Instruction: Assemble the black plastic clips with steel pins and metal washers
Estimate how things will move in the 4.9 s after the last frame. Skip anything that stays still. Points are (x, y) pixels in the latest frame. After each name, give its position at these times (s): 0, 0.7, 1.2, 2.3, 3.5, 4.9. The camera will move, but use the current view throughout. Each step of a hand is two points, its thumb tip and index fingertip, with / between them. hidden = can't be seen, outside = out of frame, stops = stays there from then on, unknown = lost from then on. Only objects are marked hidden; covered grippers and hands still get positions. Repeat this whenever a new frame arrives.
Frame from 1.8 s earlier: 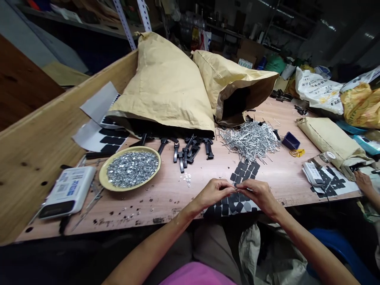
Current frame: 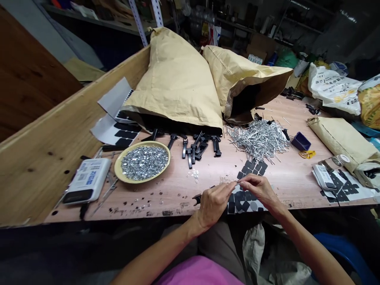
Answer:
black plastic clip with steel pin: (236, 183) (233, 184) (231, 190) (187, 211) (201, 186) hidden
left hand: (232, 188)/(239, 184) (236, 186)/(239, 189) (234, 192)/(238, 201) (188, 206)/(194, 210) (199, 186)/(204, 181) (257, 235)/(255, 221)
right hand: (239, 182)/(237, 185) (238, 182)/(234, 184) (239, 187)/(234, 188) (209, 185)/(207, 186) (205, 176)/(205, 182) (267, 237)/(257, 225)

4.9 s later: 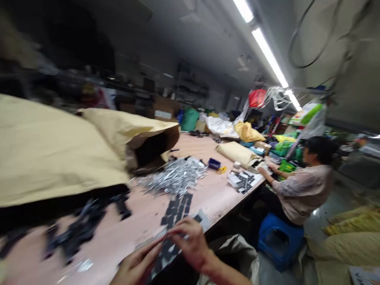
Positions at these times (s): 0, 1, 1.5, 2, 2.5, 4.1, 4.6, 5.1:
black plastic clip with steel pin: hidden (157, 233) (153, 230) (152, 230) (153, 230) (186, 240) (162, 265) (160, 264)
left hand: (163, 240)/(170, 235) (153, 238)/(162, 233) (152, 233)/(162, 229) (150, 234)/(160, 231) (153, 233)/(163, 231) (90, 273)/(103, 261) stops
right hand: (169, 234)/(165, 234) (160, 228)/(158, 234) (158, 219)/(156, 223) (157, 221)/(152, 224) (154, 224)/(155, 230) (186, 245)/(185, 251) (174, 258)/(171, 270) (172, 255)/(169, 271)

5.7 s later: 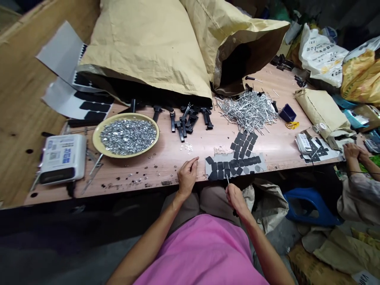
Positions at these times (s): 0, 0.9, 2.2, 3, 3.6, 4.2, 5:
black plastic clip with steel pin: (229, 182) (253, 173) hidden hidden hidden hidden hidden
bunch of black plastic clips: (187, 121) (187, 121) hidden (206, 128) (190, 128) (199, 126) (213, 132)
left hand: (195, 161)/(199, 158) (185, 174)/(191, 168) unknown
right hand: (230, 186)/(227, 192) (255, 177)/(254, 173) (207, 117)/(211, 116) (213, 122)/(213, 125) (210, 113)/(210, 109) (233, 117)/(231, 120) (233, 118)/(231, 122)

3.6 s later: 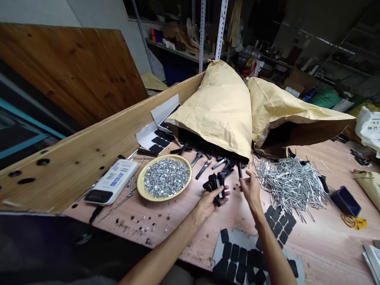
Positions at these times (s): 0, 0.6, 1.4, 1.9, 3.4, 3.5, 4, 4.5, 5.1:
bunch of black plastic clips: (216, 187) (227, 191) (240, 208) (234, 198) (236, 198) (235, 197) (245, 202) (236, 195) (241, 200)
steel pin: hidden hidden hidden hidden (253, 176) (255, 179) (259, 203) hidden hidden
steel pin: hidden hidden hidden hidden hidden hidden hidden (259, 192) (268, 189)
left hand: (227, 186)/(226, 184) (239, 199)/(235, 197) (247, 220)/(244, 208) (241, 211)/(237, 202) (242, 209)/(239, 200) (242, 207)/(239, 199) (248, 211)/(246, 201) (244, 207)/(241, 200) (245, 211)/(243, 202)
right hand: (241, 177)/(242, 172) (265, 186)/(262, 187) (269, 208)/(264, 208) (261, 186)/(261, 191) (259, 174)/(255, 175) (265, 171)/(262, 170) (265, 204)/(255, 198) (268, 187)/(264, 186) (269, 188)/(276, 173)

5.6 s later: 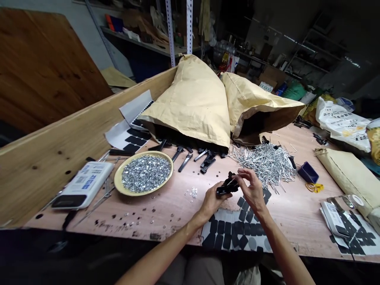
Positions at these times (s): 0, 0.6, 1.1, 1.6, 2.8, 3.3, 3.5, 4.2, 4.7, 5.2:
bunch of black plastic clips: (228, 186) (227, 178) (227, 183) (233, 190) (238, 177) (235, 176) (238, 178) (236, 173) (232, 178) (232, 178)
black plastic clip with steel pin: hidden hidden hidden hidden hidden hidden hidden (211, 173) (205, 184) (196, 241)
left hand: (230, 195)/(231, 185) (232, 187)/(228, 180) (230, 193)/(229, 185) (238, 199)/(237, 193) (243, 179)/(241, 175) (242, 177)/(239, 170) (242, 180)/(240, 172) (223, 170)/(221, 169) (207, 178)/(212, 178) (198, 226)/(206, 220)
right hand: (236, 177)/(238, 171) (249, 173)/(246, 177) (244, 176)/(239, 174) (236, 187)/(229, 173) (234, 183)/(236, 173) (235, 180)/(235, 169) (230, 180)/(233, 173) (232, 178)/(239, 170) (213, 201)/(208, 204) (198, 227)/(199, 232)

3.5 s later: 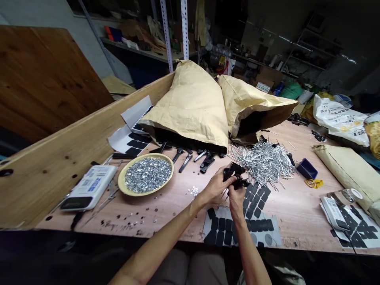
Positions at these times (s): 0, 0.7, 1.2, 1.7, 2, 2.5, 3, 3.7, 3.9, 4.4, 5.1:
black plastic clip with steel pin: hidden (210, 172) (204, 181) (197, 236) (159, 264) (160, 257) (160, 257) (171, 252) (172, 254) (170, 255) (209, 211)
left hand: (239, 177)/(237, 169) (221, 168)/(219, 167) (205, 176)/(210, 176) (198, 222)/(206, 217) (190, 212)/(195, 215) (186, 206)/(190, 205) (186, 206)/(188, 206) (199, 205)/(203, 205) (201, 206)/(206, 205) (205, 211)/(210, 207) (208, 217)/(215, 214)
right hand: (229, 178)/(231, 171) (231, 177)/(238, 169) (213, 198)/(208, 202) (199, 223)/(200, 228) (205, 188)/(201, 189) (200, 187)/(198, 189) (202, 192)/(200, 195) (202, 200)/(208, 197) (205, 203)/(208, 200) (208, 207)/(205, 206) (213, 209)/(211, 213)

